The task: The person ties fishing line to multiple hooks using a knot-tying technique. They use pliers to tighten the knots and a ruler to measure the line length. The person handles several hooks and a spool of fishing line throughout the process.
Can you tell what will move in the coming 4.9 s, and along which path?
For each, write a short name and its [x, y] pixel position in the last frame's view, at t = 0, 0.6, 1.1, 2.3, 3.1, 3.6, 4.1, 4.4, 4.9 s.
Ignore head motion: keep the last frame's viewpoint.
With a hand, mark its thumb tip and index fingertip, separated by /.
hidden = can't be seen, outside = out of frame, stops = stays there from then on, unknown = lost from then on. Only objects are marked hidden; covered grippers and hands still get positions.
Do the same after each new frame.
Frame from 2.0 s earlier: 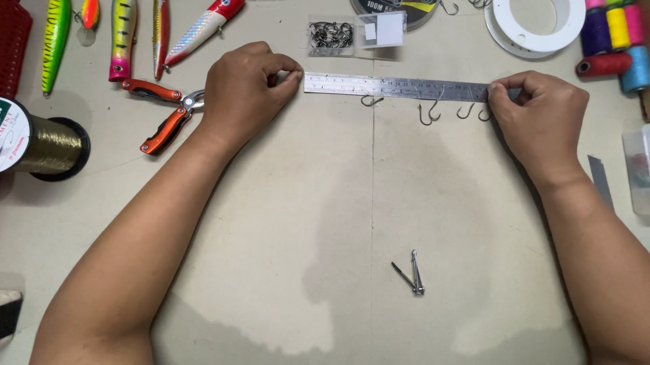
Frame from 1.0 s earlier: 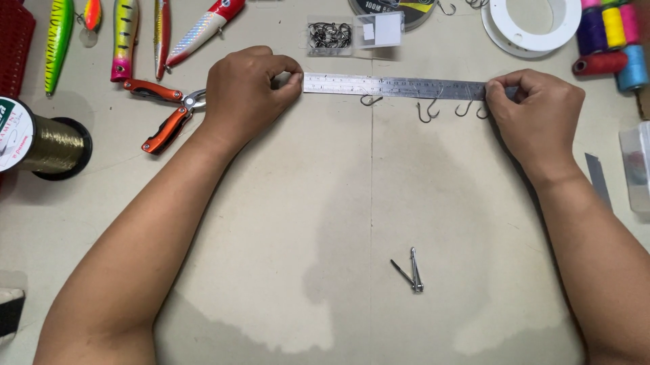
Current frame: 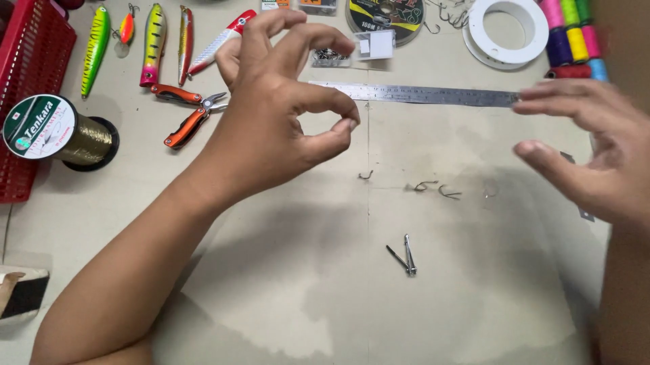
fishing line with tied hooks: [421, 187] [387, 195] [380, 188] [373, 191] [402, 174] [459, 163] [508, 153] [432, 157] [400, 150]
Tenkara fishing line spool: [61, 135] [61, 135] [61, 135] [61, 135] [83, 128] [82, 130] [66, 138] [48, 150] [48, 150]
left hand: [349, 123]/[353, 133] [333, 102]/[339, 111] [323, 102]/[325, 110] [311, 114]/[306, 129] [95, 152]/[61, 120] [92, 152]/[56, 129] [89, 150]/[58, 122] [266, 139]/[260, 102] [357, 107]/[396, 89]
right hand: [515, 146]/[518, 107] [350, 120]/[323, 100] [338, 114]/[327, 123] [324, 131]/[324, 135] [405, 104]/[402, 105] unknown

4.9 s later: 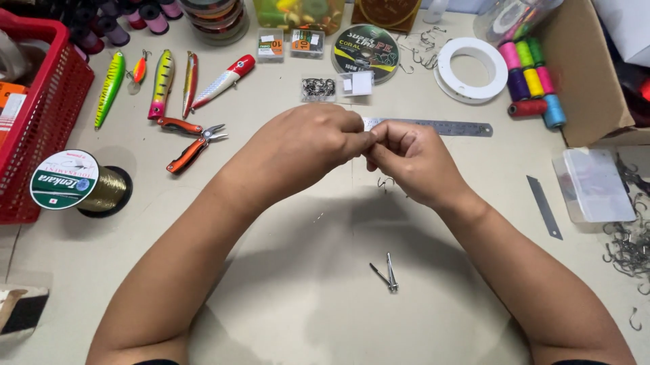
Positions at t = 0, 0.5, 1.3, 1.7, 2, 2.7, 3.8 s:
fishing line with tied hooks: [386, 184] [380, 181] [378, 180] [383, 182] [375, 186] [369, 186] [319, 183]
left hand: [347, 146]/[380, 132] [333, 141]/[334, 149] [343, 128]/[336, 144] [374, 132]/[381, 75] [380, 132]/[380, 141] [377, 141]/[374, 150] [354, 133]/[346, 144]
right hand: [365, 142]/[369, 157] [365, 145]/[369, 157] [359, 147]/[361, 141] [372, 131]/[374, 125] [393, 122]/[392, 121] [399, 123]/[398, 117] [361, 138]/[362, 139]

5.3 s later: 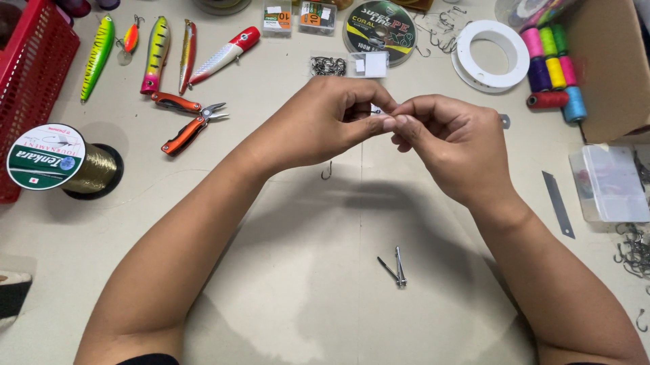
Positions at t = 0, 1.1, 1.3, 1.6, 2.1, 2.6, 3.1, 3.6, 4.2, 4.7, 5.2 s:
fishing line with tied hooks: [328, 168] [370, 112] [368, 109] [368, 104] [369, 89] [356, 152] [356, 157] [363, 106] [370, 109] [410, 105] [377, 102]
left hand: [397, 123]/[396, 126] [406, 113]/[410, 113] [405, 106]/[414, 95] [408, 97]/[412, 97] [401, 85]/[406, 99] [411, 95]/[403, 119] [414, 102]/[411, 122] [398, 105]/[396, 116] [400, 113]/[401, 122] [399, 105]/[398, 118] [411, 103]/[407, 116]
right hand: [392, 119]/[392, 118] [413, 107]/[413, 100] [415, 105]/[425, 74] [421, 128]/[448, 71] [439, 114]/[491, 49] [415, 112]/[469, 56] [415, 116]/[456, 72] [423, 112]/[447, 56] [437, 121]/[449, 57] [446, 106]/[447, 62] [417, 110]/[418, 104]

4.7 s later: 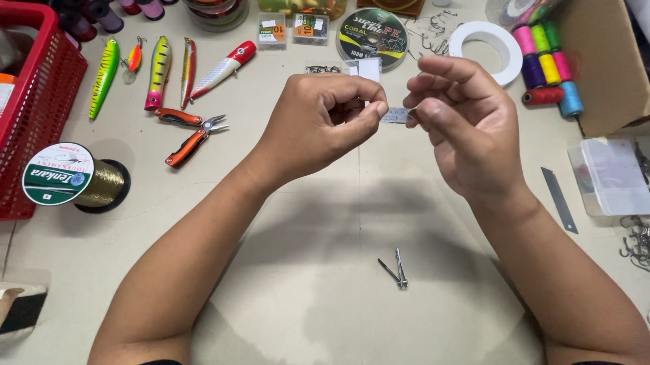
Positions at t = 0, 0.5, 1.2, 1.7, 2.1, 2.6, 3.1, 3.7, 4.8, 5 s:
fishing line with tied hooks: [391, 107] [359, 106] [329, 166] [323, 171] [322, 173] [324, 174] [323, 171] [322, 177] [395, 106] [363, 114]
left hand: [378, 108]/[379, 121] [390, 106]/[388, 118] [395, 116]/[401, 116] [371, 112]/[369, 120] [368, 112]/[366, 123] [379, 115]/[380, 120] [383, 113]/[380, 118] [392, 115]/[391, 120] [388, 105]/[386, 108] [389, 108]/[390, 111]
right hand: [426, 106]/[425, 65] [398, 112]/[400, 106] [396, 109]/[399, 109] [395, 113]/[400, 81] [390, 115]/[382, 116] [401, 109]/[402, 99] [402, 112]/[395, 109] [402, 113]/[399, 105] [403, 110]/[406, 102] [395, 113]/[399, 110]

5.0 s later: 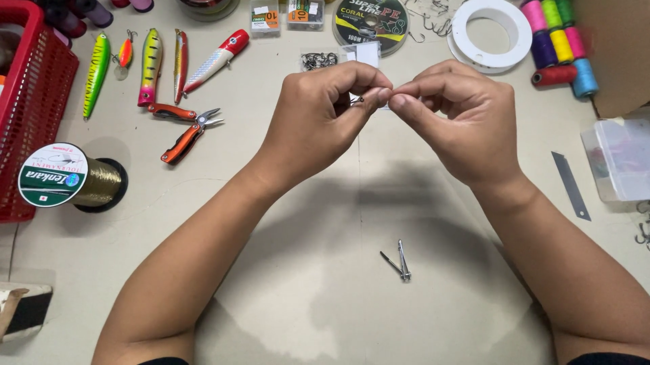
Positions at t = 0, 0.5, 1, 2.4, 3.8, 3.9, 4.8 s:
fishing line with tied hooks: [357, 100] [328, 161] [330, 163] [319, 173] [385, 89] stops
left hand: [384, 92]/[386, 95] [389, 110]/[390, 121] [384, 95]/[391, 106] [381, 95]/[386, 101] [387, 96]/[389, 83] [382, 97]/[394, 82] [386, 89]/[384, 94]
right hand: [392, 98]/[397, 94] [395, 103]/[400, 110] [387, 101]/[397, 97] [421, 83]/[417, 87] [402, 94]/[393, 97] [403, 97]/[394, 101] [393, 97]/[398, 90]

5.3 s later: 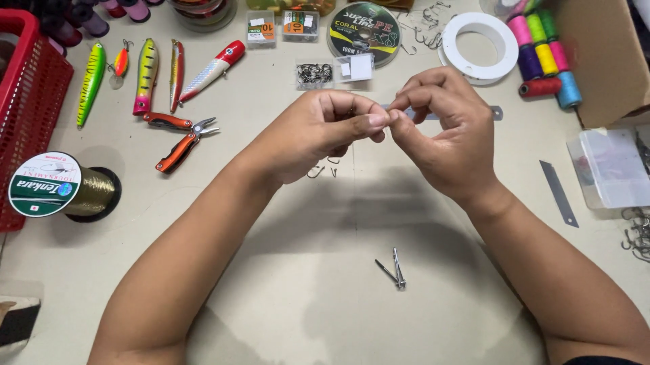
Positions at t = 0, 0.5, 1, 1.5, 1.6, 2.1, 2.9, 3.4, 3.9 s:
fishing line with tied hooks: [325, 166] [321, 167] [313, 172] stops
left hand: [383, 118]/[387, 127] [376, 102]/[383, 110] [374, 103]/[369, 121] [376, 111]/[362, 128] [377, 113]/[362, 131] [375, 120]/[358, 139] [363, 100]/[366, 124] [361, 110]/[346, 125] [354, 85]/[357, 121]
right hand: [391, 109]/[393, 111] [380, 113]/[389, 100] [395, 102]/[398, 104] [403, 92]/[402, 93] [402, 92]/[408, 82] [403, 109]/[403, 91] [385, 116]/[384, 120] [395, 115]/[390, 119] [397, 111]/[394, 117]

